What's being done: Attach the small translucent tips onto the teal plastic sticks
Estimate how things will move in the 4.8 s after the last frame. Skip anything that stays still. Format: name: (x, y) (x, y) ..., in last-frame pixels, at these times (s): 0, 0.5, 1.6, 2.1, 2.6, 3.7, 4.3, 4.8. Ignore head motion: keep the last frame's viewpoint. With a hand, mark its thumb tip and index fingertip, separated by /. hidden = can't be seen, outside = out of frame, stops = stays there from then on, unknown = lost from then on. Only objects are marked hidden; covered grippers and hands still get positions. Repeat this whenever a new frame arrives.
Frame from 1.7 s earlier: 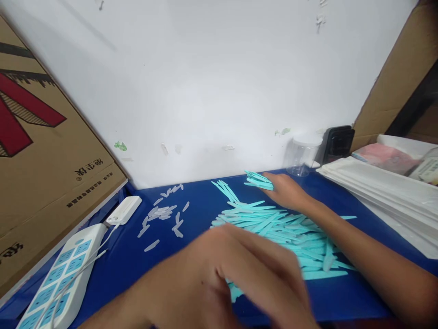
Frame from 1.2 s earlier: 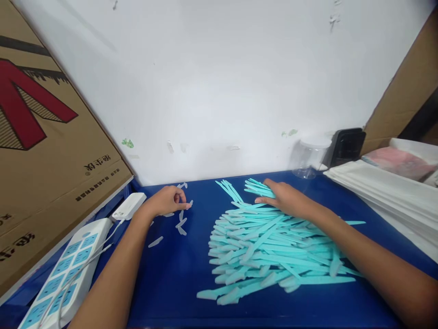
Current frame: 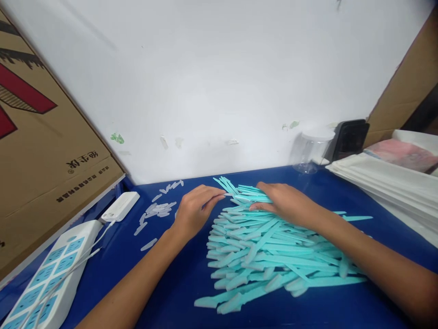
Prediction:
bunch of teal plastic sticks: (253, 195) (254, 194) (254, 195) (254, 194) (251, 196) (258, 186) (253, 195) (251, 197)
small translucent tip: (227, 195) (229, 194) (234, 199) (235, 199) (240, 203) hidden hidden hidden
small translucent tip: hidden hidden hidden hidden hidden (178, 222) (216, 198) (232, 198)
left hand: (222, 198)/(227, 195) (221, 199)/(229, 196) (228, 197)/(227, 196) (231, 195)/(230, 196) (238, 205)/(236, 200) (184, 226)/(179, 220) (218, 195)/(218, 187) (227, 198)/(226, 197)

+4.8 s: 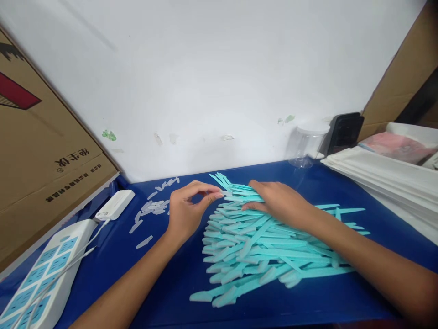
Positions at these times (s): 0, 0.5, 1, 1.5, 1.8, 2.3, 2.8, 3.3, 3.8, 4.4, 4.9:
bunch of teal plastic sticks: (246, 193) (246, 193) (246, 196) (244, 199) (243, 201) (243, 198) (252, 184) (254, 183) (250, 190) (249, 192) (247, 197)
small translucent tip: (226, 194) (227, 193) (229, 196) (232, 201) (236, 205) (236, 202) hidden hidden hidden hidden hidden
small translucent tip: (172, 228) (172, 228) (172, 228) (172, 228) (172, 228) (172, 228) (174, 228) (196, 205) (215, 185) (224, 192) (228, 197)
left hand: (221, 194)/(220, 193) (221, 194)/(223, 193) (224, 195)/(225, 197) (229, 203)/(232, 200) (234, 208)/(239, 205) (234, 207)/(236, 202) (182, 225)/(180, 217) (201, 207)/(196, 207) (214, 189)/(217, 182) (219, 193)/(220, 189) (225, 198)/(227, 195)
right hand: (244, 208)/(252, 196) (243, 209)/(253, 196) (244, 210)/(254, 198) (244, 213)/(253, 199) (244, 213)/(253, 199) (248, 207)/(253, 196) (249, 195)/(260, 186) (245, 199)/(243, 192) (243, 206)/(243, 201) (244, 205)/(242, 194) (244, 211)/(241, 195)

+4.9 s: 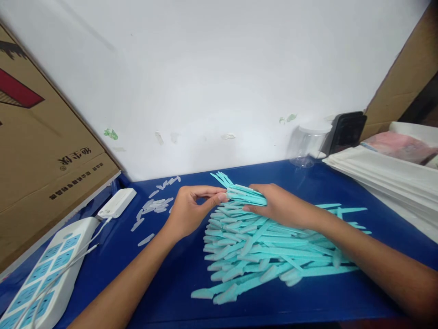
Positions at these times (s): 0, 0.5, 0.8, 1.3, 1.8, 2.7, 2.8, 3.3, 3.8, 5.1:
bunch of teal plastic sticks: (248, 196) (247, 201) (246, 200) (247, 198) (247, 197) (249, 199) (248, 200) (248, 203) (248, 199) (257, 181)
left hand: (226, 196)/(227, 193) (229, 203)/(233, 198) (229, 203)/(234, 199) (232, 204)/(234, 197) (232, 204)/(228, 180) (230, 201)/(237, 195) (232, 204)/(239, 191) (235, 206)/(244, 196) (226, 200)/(235, 191) (236, 218)/(240, 217)
right hand: (245, 209)/(241, 194) (241, 215)/(240, 193) (239, 213)/(237, 199) (240, 212)/(239, 200) (243, 210)/(242, 192) (247, 211)/(245, 196) (247, 211)/(244, 195) (251, 215)/(247, 202) (251, 211)/(249, 200) (258, 189)/(260, 182)

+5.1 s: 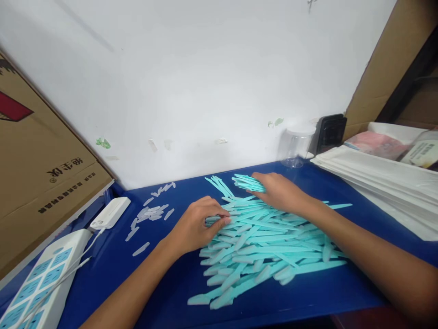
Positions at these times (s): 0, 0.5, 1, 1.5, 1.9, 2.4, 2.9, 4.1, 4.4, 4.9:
bunch of teal plastic sticks: (250, 184) (249, 184) (248, 185) (246, 191) (246, 193) (247, 196) (248, 196) (244, 200) (244, 198) (245, 192)
small translucent tip: (169, 214) (169, 214) (181, 211) (210, 195) (213, 195) (217, 198) (218, 199) (222, 202) stops
left hand: (230, 221)/(234, 220) (180, 207)/(176, 207) (182, 214)/(176, 215) (208, 199)/(208, 199) (210, 195)/(212, 195) (212, 197)/(214, 195) (212, 195)/(214, 194) (223, 207)/(222, 204) (222, 206)/(222, 202) (221, 203)/(220, 201)
right hand: (251, 191)/(253, 185) (251, 192)/(252, 184) (251, 193)/(251, 184) (241, 202)/(241, 195) (241, 207)/(257, 210) (243, 212)/(259, 214) (243, 212)/(256, 214) (240, 216)/(249, 218) (240, 213)/(252, 217) (239, 203)/(253, 212)

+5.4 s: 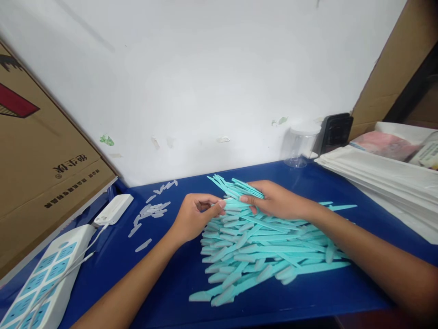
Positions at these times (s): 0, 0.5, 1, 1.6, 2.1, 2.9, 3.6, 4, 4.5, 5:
bunch of teal plastic sticks: (246, 190) (248, 182) (248, 181) (250, 178) (251, 178) (246, 186) (247, 180) (247, 182) (247, 186) (245, 192)
small translucent tip: (143, 245) (143, 245) (145, 243) (209, 184) (218, 196) (221, 201) hidden hidden hidden hidden
small translucent tip: hidden hidden hidden hidden hidden hidden (154, 212) (167, 210) (205, 190) (217, 197)
left hand: (225, 203)/(226, 209) (198, 207)/(197, 205) (152, 249)/(145, 245) (211, 184)/(212, 181) (216, 195)/(216, 195) (219, 202)/(222, 201) (161, 215)/(157, 209) (174, 213)/(168, 211) (204, 194)/(210, 191) (213, 198)/(215, 197)
right hand: (240, 200)/(249, 206) (242, 191)/(256, 198) (243, 189)/(255, 194) (244, 185)/(251, 188) (244, 185)/(257, 187) (243, 193)/(249, 190) (245, 187)/(259, 190) (243, 189)/(258, 191) (241, 193)/(250, 201) (240, 200)/(245, 206)

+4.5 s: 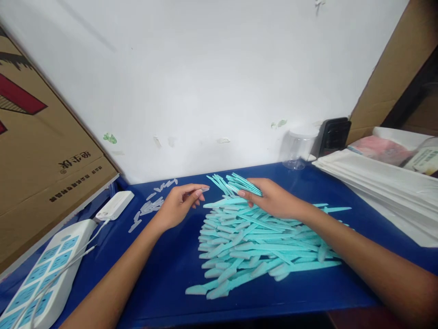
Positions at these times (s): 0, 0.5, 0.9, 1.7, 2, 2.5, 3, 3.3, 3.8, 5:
bunch of teal plastic sticks: (245, 186) (242, 192) (243, 194) (243, 193) (243, 192) (241, 191) (242, 188) (243, 185) (244, 184) (238, 198)
small translucent tip: (205, 189) (215, 196) (218, 197) (221, 199) (223, 202) (226, 203) (225, 200) hidden hidden hidden
small translucent tip: hidden hidden hidden (165, 210) (165, 210) (165, 210) (165, 210) (165, 210) (185, 192) (224, 203)
left hand: (204, 192)/(209, 190) (212, 197)/(214, 196) (214, 196)/(217, 196) (217, 197)/(217, 197) (222, 200)/(221, 201) (225, 202)/(224, 204) (220, 198)/(220, 196) (173, 207)/(168, 204) (191, 195)/(191, 192) (224, 205)/(220, 206)
right hand: (239, 192)/(248, 201) (237, 199)/(242, 205) (237, 205)/(243, 208) (237, 203)/(240, 203) (237, 202)/(239, 201) (236, 199)/(239, 197) (235, 197)/(240, 198) (239, 193)/(247, 195) (239, 191)/(243, 196) (233, 212)/(227, 195)

